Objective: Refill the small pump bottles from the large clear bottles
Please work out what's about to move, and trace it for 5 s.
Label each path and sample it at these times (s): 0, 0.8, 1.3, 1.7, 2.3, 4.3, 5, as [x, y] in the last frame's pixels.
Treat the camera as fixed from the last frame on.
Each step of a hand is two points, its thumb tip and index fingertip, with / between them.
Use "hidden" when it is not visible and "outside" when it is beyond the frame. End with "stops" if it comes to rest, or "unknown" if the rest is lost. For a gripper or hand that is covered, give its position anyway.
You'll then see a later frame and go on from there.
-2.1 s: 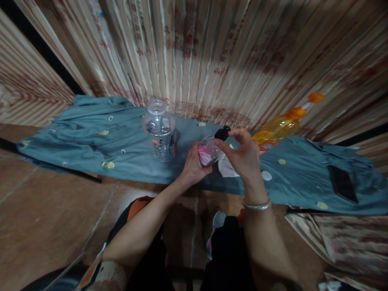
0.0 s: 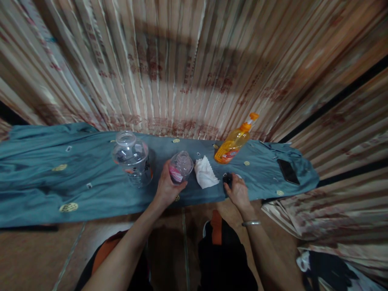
small clear bottle with pink label: [181, 167] [177, 165] [182, 165] [216, 155] [206, 159] stops
large clear bottle with silver and orange label: [133, 159] [133, 159] [133, 159] [133, 159] [135, 160] [164, 152] [160, 156]
left hand: [185, 181]/[172, 161] [183, 179]/[169, 160] [186, 181]/[169, 158] [167, 187]/[161, 175] [145, 180]/[118, 166] [159, 176]/[152, 167] [140, 168]/[151, 165]
right hand: [227, 182]/[228, 174] [189, 167]/[188, 165] [174, 182]/[177, 169] [206, 162]/[211, 163] [199, 167]/[205, 164] stops

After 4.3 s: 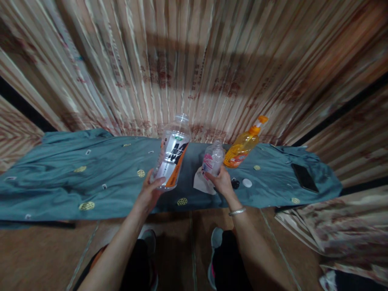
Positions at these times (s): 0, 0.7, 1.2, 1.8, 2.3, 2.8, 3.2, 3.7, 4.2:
large clear bottle with silver and orange label: [172, 155] [169, 159] [174, 164] [172, 164] [171, 165] [166, 164] stops
left hand: [167, 178]/[161, 169] [150, 170]/[160, 168] [152, 169]/[159, 169] [152, 169]/[155, 168] [151, 169]/[153, 169] [144, 167]/[141, 157] [147, 174]/[139, 159] [151, 180]/[142, 160] [152, 177]/[139, 161]
right hand: [206, 172]/[212, 166] [206, 172]/[213, 165] [208, 172]/[215, 163] [210, 172]/[216, 162] [212, 171]/[218, 160] [206, 172]/[214, 160] stops

